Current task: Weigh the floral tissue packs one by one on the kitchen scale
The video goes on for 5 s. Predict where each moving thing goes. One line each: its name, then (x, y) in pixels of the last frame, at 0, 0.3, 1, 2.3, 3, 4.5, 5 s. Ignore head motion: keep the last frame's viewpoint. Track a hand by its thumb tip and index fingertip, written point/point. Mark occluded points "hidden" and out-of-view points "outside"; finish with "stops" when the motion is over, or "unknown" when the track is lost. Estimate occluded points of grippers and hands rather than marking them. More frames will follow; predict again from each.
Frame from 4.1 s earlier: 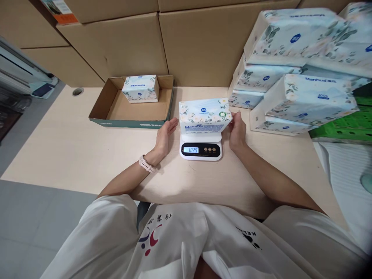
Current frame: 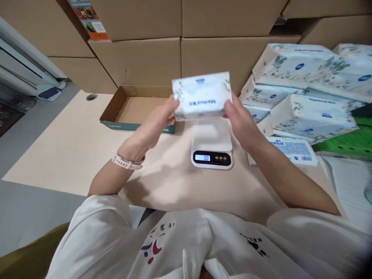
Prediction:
floral tissue pack: (202, 95) (218, 128) (218, 127) (218, 127) (218, 127) (315, 148) (318, 149)
floral tissue pack: (311, 118) (311, 118) (311, 118) (311, 118) (311, 118) (311, 118) (305, 109)
left hand: (175, 94)/(184, 91) (205, 124)/(213, 124) (177, 137)/(179, 130) stops
right hand: (225, 95)/(217, 87) (241, 130)/(231, 120) (250, 155)/(244, 139) (251, 154)/(243, 139) (250, 154)/(243, 139) (368, 164)/(370, 149) unknown

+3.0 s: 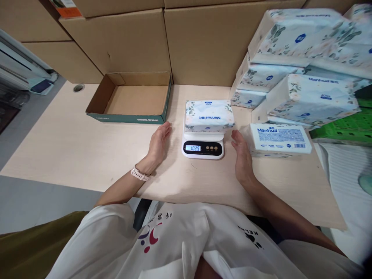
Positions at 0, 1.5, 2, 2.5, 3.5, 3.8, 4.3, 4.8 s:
floral tissue pack: (209, 115) (309, 135) stops
floral tissue pack: (312, 99) (312, 99) (300, 89) (278, 69) (209, 115) stops
right hand: (240, 144)/(235, 129) (362, 150)/(368, 135) unknown

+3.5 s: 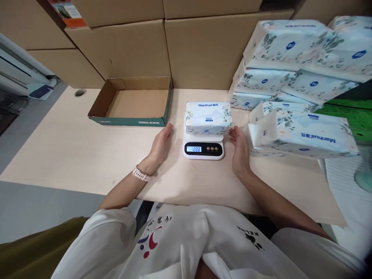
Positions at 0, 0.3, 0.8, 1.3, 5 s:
floral tissue pack: (305, 134) (305, 134) (305, 134) (305, 134) (209, 113)
left hand: (168, 127)/(171, 121) (168, 128)/(172, 122) (168, 128)/(172, 121) (168, 128)/(172, 122) (190, 112)/(193, 102)
right hand: (241, 134)/(233, 125) (241, 134)/(232, 126) (240, 134)/(231, 126) (241, 134)/(231, 126) (228, 116)/(222, 107)

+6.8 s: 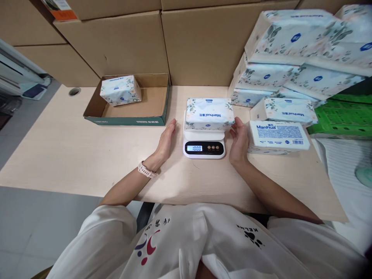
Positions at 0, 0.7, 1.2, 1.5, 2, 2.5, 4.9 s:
floral tissue pack: (279, 137) (279, 137) (279, 137) (279, 137) (279, 137) (279, 137) (237, 107)
floral tissue pack: (209, 114) (209, 114) (209, 114) (209, 114) (209, 114) (210, 113) (146, 87)
left hand: (173, 124)/(176, 118) (173, 123)/(176, 118) (174, 123)/(177, 118) (174, 123)/(177, 119) (174, 123)/(177, 118) (187, 115)/(192, 109) unknown
right hand: (245, 124)/(234, 116) (244, 125)/(233, 117) (243, 125)/(233, 117) (243, 125)/(233, 116) (241, 125)/(232, 117) (231, 121)/(224, 117) (267, 116)/(251, 110)

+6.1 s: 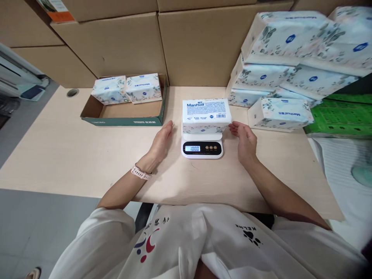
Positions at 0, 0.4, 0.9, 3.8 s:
floral tissue pack: (206, 115) (206, 115) (206, 115) (107, 104)
left hand: (171, 125)/(173, 120) (172, 126)/(173, 119) (171, 126)/(173, 120) (106, 107)/(99, 103)
right hand: (240, 124)/(232, 123) (240, 124)/(231, 124) (239, 124)/(230, 124) (102, 110)/(118, 113)

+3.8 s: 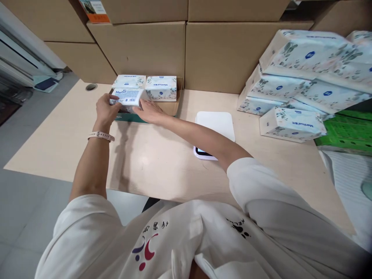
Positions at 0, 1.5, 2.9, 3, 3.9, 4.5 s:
floral tissue pack: (292, 124) (224, 119) stops
left hand: (124, 101)/(119, 97) (206, 121)/(210, 113) (184, 131)/(188, 126) (184, 131)/(188, 126) (184, 132)/(189, 126) (187, 135)/(190, 127)
right hand: (123, 104)/(136, 108) (251, 129)/(242, 114) (267, 128)/(245, 129) (267, 129)/(245, 128) (265, 129)/(243, 130) (263, 129)/(242, 131)

